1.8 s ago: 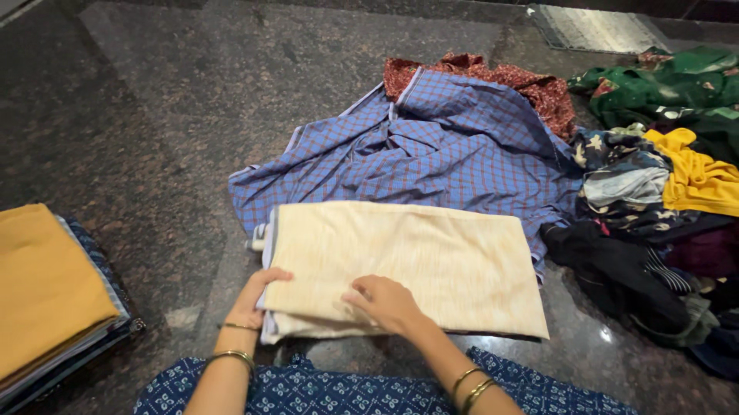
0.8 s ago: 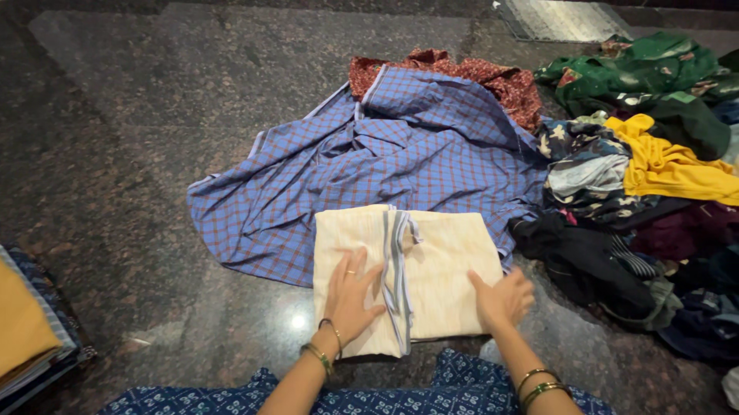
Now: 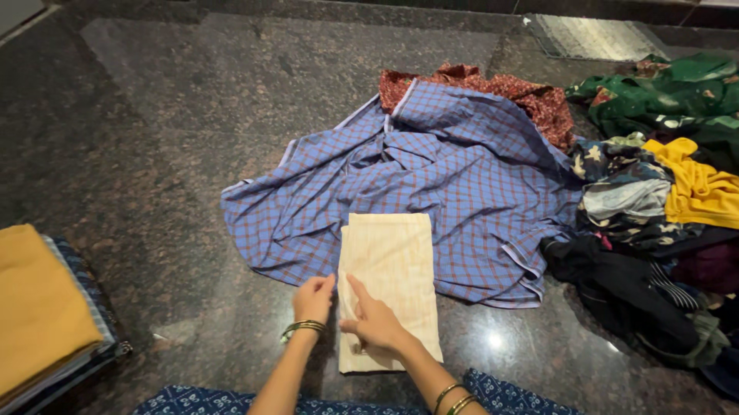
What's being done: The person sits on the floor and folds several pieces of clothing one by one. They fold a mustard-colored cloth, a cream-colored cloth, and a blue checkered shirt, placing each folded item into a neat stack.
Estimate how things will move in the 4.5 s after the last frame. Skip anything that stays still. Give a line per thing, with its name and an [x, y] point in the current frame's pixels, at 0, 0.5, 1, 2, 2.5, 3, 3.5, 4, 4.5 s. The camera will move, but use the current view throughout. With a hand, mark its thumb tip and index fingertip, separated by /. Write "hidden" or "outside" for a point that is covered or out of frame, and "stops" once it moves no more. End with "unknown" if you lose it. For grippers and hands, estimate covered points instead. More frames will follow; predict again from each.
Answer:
cream cloth: [389, 288] [383, 257] [218, 323] [33, 305] outside [7, 322] stops
left hand: [334, 278]/[331, 283] [381, 251]/[382, 247] [184, 333]/[191, 256] [18, 361]/outside [9, 317]/outside [68, 328]/outside [202, 340]/[183, 302] [421, 324]/[425, 291] [463, 316]/[438, 255]
right hand: [345, 325]/[354, 283] [372, 314]/[401, 266] [242, 246]/[207, 200] [55, 334]/[81, 286] outside [16, 303]/[11, 270] [269, 349]/[264, 315] [499, 316]/[505, 286] [464, 238]/[462, 230]

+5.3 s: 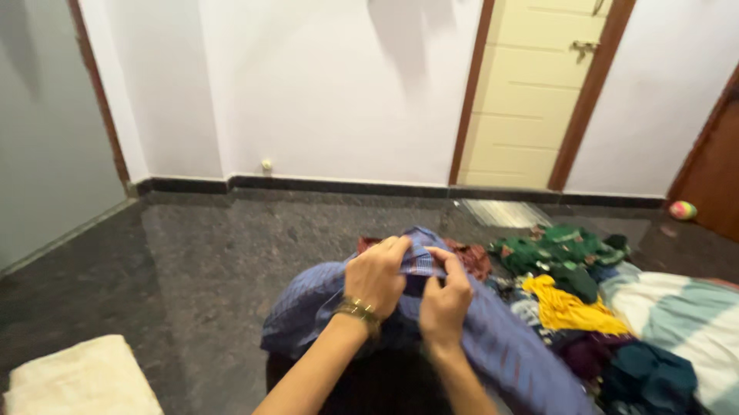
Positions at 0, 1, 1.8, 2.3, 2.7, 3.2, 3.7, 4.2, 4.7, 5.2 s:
blue checkered cloth: [416, 311] [430, 333] [444, 324] [420, 318] [447, 294] [398, 330] [409, 320] [386, 331] [380, 301] [351, 326]
left hand: [394, 258]/[404, 241] [401, 240]/[393, 235] [373, 290]/[373, 279] [254, 171]/[269, 156] [329, 207]/[329, 201] [353, 265]/[362, 245] [290, 287]/[291, 289] [250, 216]/[254, 221] [259, 264]/[264, 247] [233, 213]/[263, 228]
right hand: [425, 268]/[429, 241] [403, 251]/[405, 242] [483, 217]/[482, 216] [520, 259]/[519, 258] [596, 217]/[607, 202] [447, 248]/[426, 224] [597, 220]/[583, 216] [540, 323]/[526, 286] [512, 289]/[503, 270] [450, 334]/[443, 318]

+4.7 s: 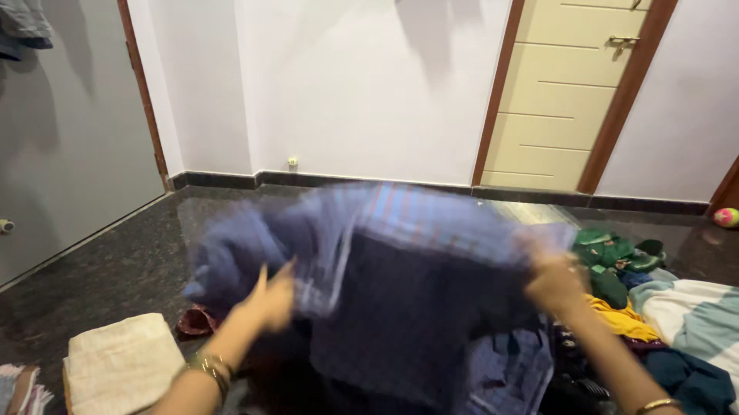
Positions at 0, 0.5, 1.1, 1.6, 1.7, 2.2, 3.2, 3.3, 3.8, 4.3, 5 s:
blue checkered cloth: [398, 294] [369, 319] [384, 289] [347, 316] [355, 320] [386, 322] [372, 199] [362, 213] [381, 259] [385, 277] [366, 274]
left hand: [285, 251]/[289, 236] [262, 203]/[288, 218] [326, 154]/[342, 143] [242, 192]/[242, 172] [250, 235]/[244, 213] [287, 374]/[308, 335] [223, 213]/[221, 200] [211, 248]/[207, 230] [220, 268]/[223, 241] [355, 280]/[349, 272] [302, 270]/[287, 252]
right hand: [530, 280]/[521, 261] [467, 323]/[460, 309] [425, 284]/[443, 236] [383, 356]/[386, 336] [401, 336]/[404, 319] [382, 330]/[357, 289] [480, 226]/[471, 214] [480, 278]/[467, 262] [531, 283]/[526, 262] [371, 312]/[378, 291] [471, 261]/[458, 238]

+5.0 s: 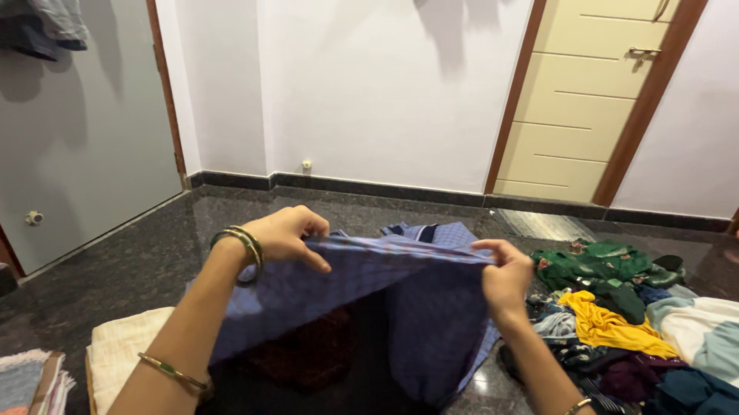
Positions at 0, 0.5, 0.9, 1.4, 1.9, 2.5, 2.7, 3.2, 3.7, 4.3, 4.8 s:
blue checkered cloth: [387, 277] [393, 277] [416, 283] [405, 270] [397, 238] [396, 283] [385, 278] [362, 267] [371, 248] [368, 289] [347, 277]
left hand: [327, 271]/[312, 253] [333, 234]/[326, 228] [375, 248]/[367, 232] [328, 169]/[336, 171] [195, 143]/[205, 145] [380, 250]/[386, 229] [370, 237]/[378, 220] [274, 193]/[284, 177] [244, 200]/[213, 172] [379, 269]/[381, 260] [270, 186]/[269, 195]
right hand: [490, 268]/[478, 246] [463, 287]/[458, 264] [421, 240]/[418, 234] [409, 274]/[411, 264] [502, 240]/[497, 229] [384, 243]/[388, 233] [394, 287]/[397, 257] [405, 324]/[398, 309] [496, 206]/[491, 205] [385, 277]/[389, 256] [455, 269]/[456, 273]

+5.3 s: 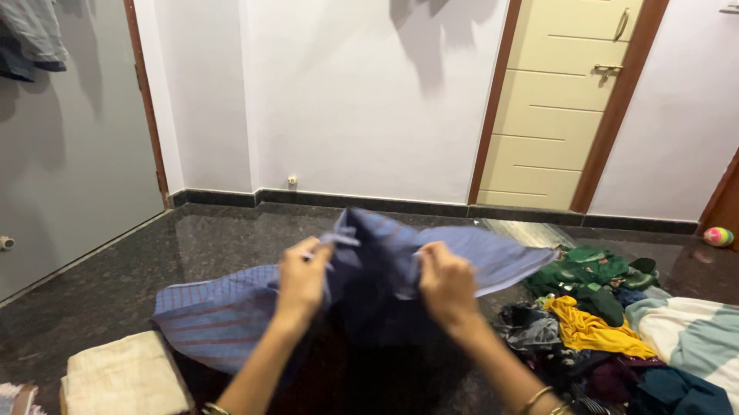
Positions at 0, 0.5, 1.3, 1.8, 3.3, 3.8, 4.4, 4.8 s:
blue checkered cloth: [369, 277] [296, 313] [360, 262] [351, 300] [350, 306] [348, 305] [334, 282] [340, 303]
left hand: [328, 247]/[330, 256] [348, 258]/[363, 268] [265, 176]/[270, 186] [318, 223]/[306, 185] [336, 273]/[337, 278] [388, 229]/[391, 232] [291, 213]/[301, 213] [314, 268]/[319, 272]
right hand: [426, 245]/[426, 249] [351, 291]/[354, 270] [528, 190]/[527, 184] [402, 287]/[404, 305] [462, 360]/[471, 340] [427, 292]/[433, 284] [505, 278]/[503, 265] [480, 347]/[479, 339]

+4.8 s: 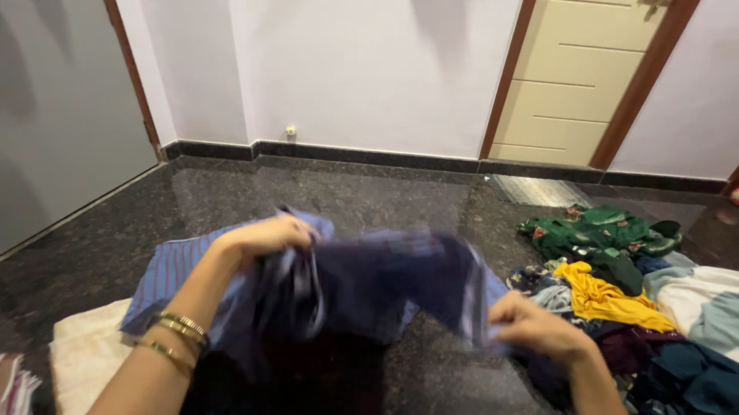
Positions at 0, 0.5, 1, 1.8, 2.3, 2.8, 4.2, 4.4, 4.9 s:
blue checkered cloth: [335, 282] [337, 228] [302, 257] [303, 266] [297, 270] [293, 272] [331, 265] [354, 268] [348, 348]
left hand: [304, 243]/[310, 246] [275, 150]/[257, 149] [345, 270]/[345, 276] [383, 296]/[376, 264] [379, 284]/[353, 276] [371, 289]/[364, 286] [351, 312]/[344, 312] [454, 303]/[454, 303] [435, 326]/[432, 294]
right hand: [493, 333]/[493, 324] [451, 234]/[447, 232] [354, 267]/[360, 267] [375, 285]/[382, 266] [403, 279]/[408, 275] [384, 292]/[386, 287] [473, 229]/[468, 231] [443, 232]/[438, 232] [477, 295]/[475, 289]

